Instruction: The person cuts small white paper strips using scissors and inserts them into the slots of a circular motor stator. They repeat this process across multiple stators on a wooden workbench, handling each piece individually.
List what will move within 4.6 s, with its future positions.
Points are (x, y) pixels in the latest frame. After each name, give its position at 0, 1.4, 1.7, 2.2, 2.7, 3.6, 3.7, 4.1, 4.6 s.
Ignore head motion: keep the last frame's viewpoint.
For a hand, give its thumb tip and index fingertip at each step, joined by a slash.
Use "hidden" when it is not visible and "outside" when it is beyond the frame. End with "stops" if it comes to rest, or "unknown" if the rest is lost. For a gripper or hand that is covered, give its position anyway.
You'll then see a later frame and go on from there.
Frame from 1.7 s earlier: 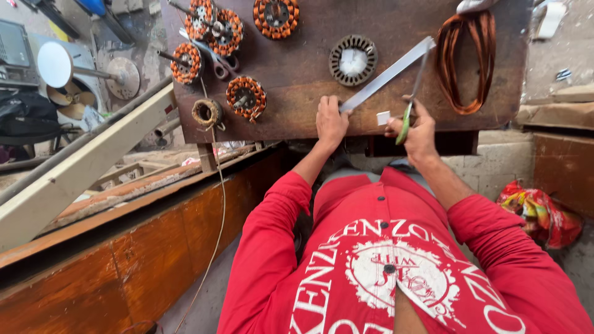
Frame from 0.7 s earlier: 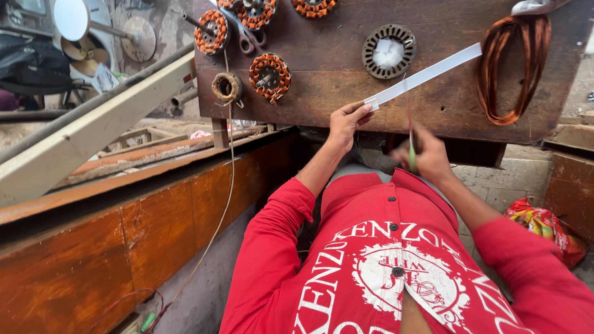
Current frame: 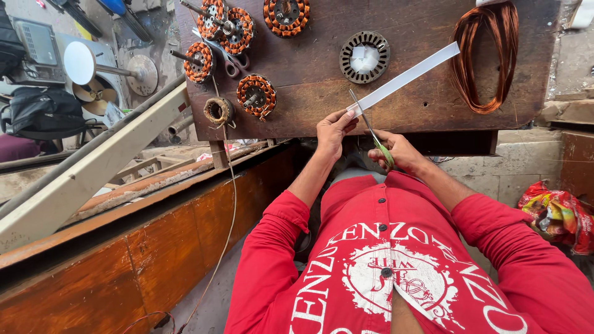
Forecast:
green-handled scissors: (373, 135) (425, 89) (437, 71) (425, 75) stops
small white paper piece: (355, 110) (366, 111) (361, 116) (370, 124) (375, 132) (407, 124) (415, 117) (425, 124) (422, 120)
left hand: (350, 115)/(351, 111) (366, 108)/(368, 104) (360, 117)/(360, 108) (368, 125)/(366, 123) (375, 133)/(374, 130) (390, 95)/(352, 57) (391, 80)/(345, 32) (386, 73)/(353, 20) (389, 74)/(355, 20)
right hand: (370, 156)/(368, 131) (394, 104)/(430, 75) (423, 98)/(447, 75) (396, 112)/(400, 99) (387, 129)/(382, 129) (413, 122)/(413, 121) (418, 123)/(418, 121) (431, 126)/(429, 125) (430, 119)/(427, 119)

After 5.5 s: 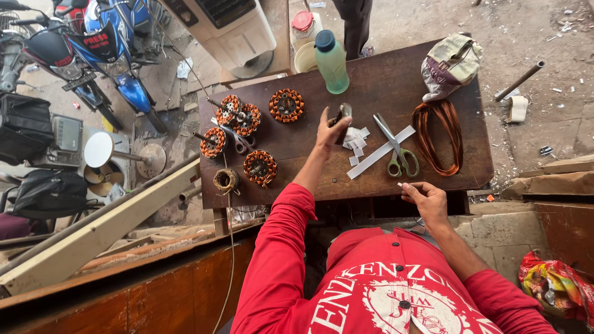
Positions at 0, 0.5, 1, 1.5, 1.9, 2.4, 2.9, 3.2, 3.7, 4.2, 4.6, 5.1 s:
bare slotted metal stator ring: (343, 123) (343, 153) (338, 160) (335, 166) (318, 172) (331, 165) (324, 166) (326, 164) (326, 155) (323, 157) (328, 161) (329, 158)
small white paper piece: (400, 185) (368, 168) hidden hidden hidden hidden hidden hidden hidden hidden hidden hidden
small white paper piece: hidden hidden hidden hidden hidden hidden (378, 157) (372, 159) (354, 172) (353, 174) hidden hidden
left hand: (348, 121)/(329, 109) (328, 136)/(360, 139) (335, 148)/(361, 147) (335, 160)/(356, 159) (322, 168)/(329, 169) (332, 161)/(339, 172) (325, 163)/(330, 175) (323, 160)/(330, 169) (319, 160)/(334, 165) (320, 163)/(333, 178) (330, 167)/(343, 171) (338, 165)/(345, 168)
right hand: (407, 186)/(405, 187) (370, 175)/(374, 170) (361, 177)/(367, 171) (363, 182)/(366, 173) (380, 138)/(375, 132) (376, 137)/(369, 136) (378, 159)/(381, 151) (374, 161)/(377, 156) (355, 178)/(357, 174) (353, 178)/(355, 167) (367, 163)/(373, 157) (375, 149)/(374, 141)

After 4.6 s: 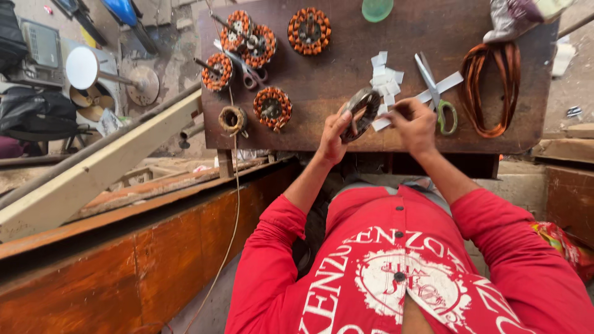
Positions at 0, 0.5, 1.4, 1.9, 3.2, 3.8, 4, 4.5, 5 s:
bare slotted metal stator ring: (359, 114) (355, 107) (354, 103) (352, 102) (349, 111) (341, 104) (338, 111) (356, 102) (354, 103)
left hand: (347, 114)/(360, 119) (353, 111)/(359, 115) (357, 101)/(359, 100) (350, 102)/(354, 106) (347, 109)/(348, 116) (336, 98)/(340, 106) (334, 101)/(335, 114) (348, 95)/(351, 107) (349, 99)/(348, 115)
right hand: (387, 112)/(396, 105) (397, 94)/(397, 85) (396, 99)/(397, 93) (388, 109)/(393, 98) (367, 121)/(370, 111) (386, 91)/(385, 85) (384, 101)/(385, 91) (378, 121)/(377, 117) (362, 121)/(364, 117)

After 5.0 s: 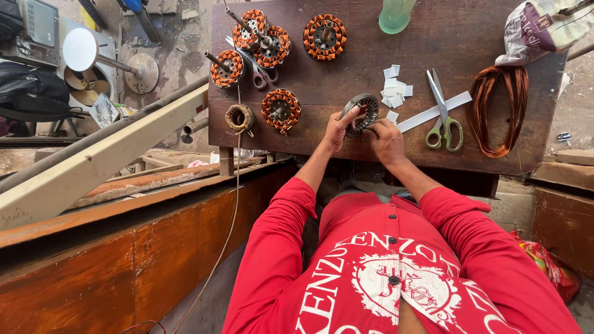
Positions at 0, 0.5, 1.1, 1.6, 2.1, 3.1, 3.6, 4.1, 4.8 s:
left hand: (355, 109)/(353, 125) (358, 116)/(356, 128) (352, 112)/(358, 118) (350, 113)/(358, 118) (346, 109)/(358, 113) stops
right hand: (367, 132)/(369, 128) (371, 130)/(377, 122) (390, 120)/(396, 117) (391, 116)/(390, 110) (371, 140)/(372, 134) (365, 133)/(365, 125) (383, 131)/(388, 124) (386, 126)/(388, 121) (366, 129)/(369, 126)

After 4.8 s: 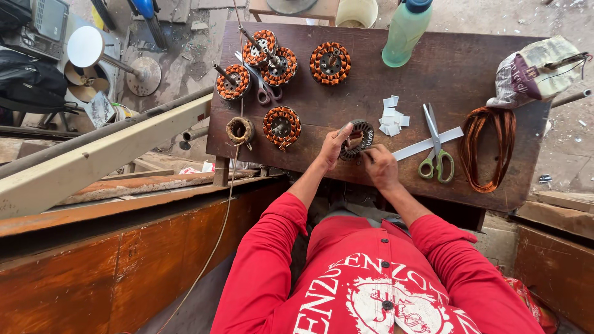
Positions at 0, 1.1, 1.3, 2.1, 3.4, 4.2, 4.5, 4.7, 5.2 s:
bare slotted metal stator ring: (355, 139) (354, 140) (354, 141) (353, 145) (357, 144) (351, 140) (351, 141) (349, 156) (356, 150)
small white paper piece: hidden (396, 130) (386, 145) hidden hidden hidden hidden hidden hidden
left hand: (349, 125)/(355, 136) (350, 127)/(355, 135) (348, 129)/(357, 134) (348, 133)/(356, 136) (354, 131)/(359, 141) (341, 137)/(346, 147) (343, 135)/(340, 150) (348, 144)/(354, 145) (353, 137)/(359, 142)
right hand: (363, 153)/(366, 150) (400, 133)/(400, 124) (384, 153)/(390, 144) (364, 161)/(367, 151) (379, 161)/(383, 154) (366, 162)/(365, 153) (363, 159)/(362, 151) (373, 161)/(377, 157) (400, 123)/(397, 116)

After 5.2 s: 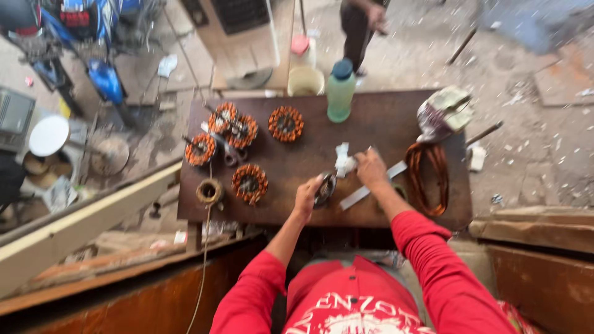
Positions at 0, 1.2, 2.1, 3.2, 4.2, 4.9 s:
small white paper piece: hidden hidden hidden hidden (363, 160) (347, 190)
left hand: (319, 179)/(325, 182) (312, 168)/(322, 175) (321, 182)/(327, 182) (309, 171)/(324, 176) (316, 176)/(326, 181) (320, 167)/(322, 182)
right hand: (359, 160)/(355, 155) (334, 193)/(335, 189) (347, 169)/(347, 165) (333, 202)/(333, 197) (361, 166)/(367, 157) (347, 195)/(349, 186)

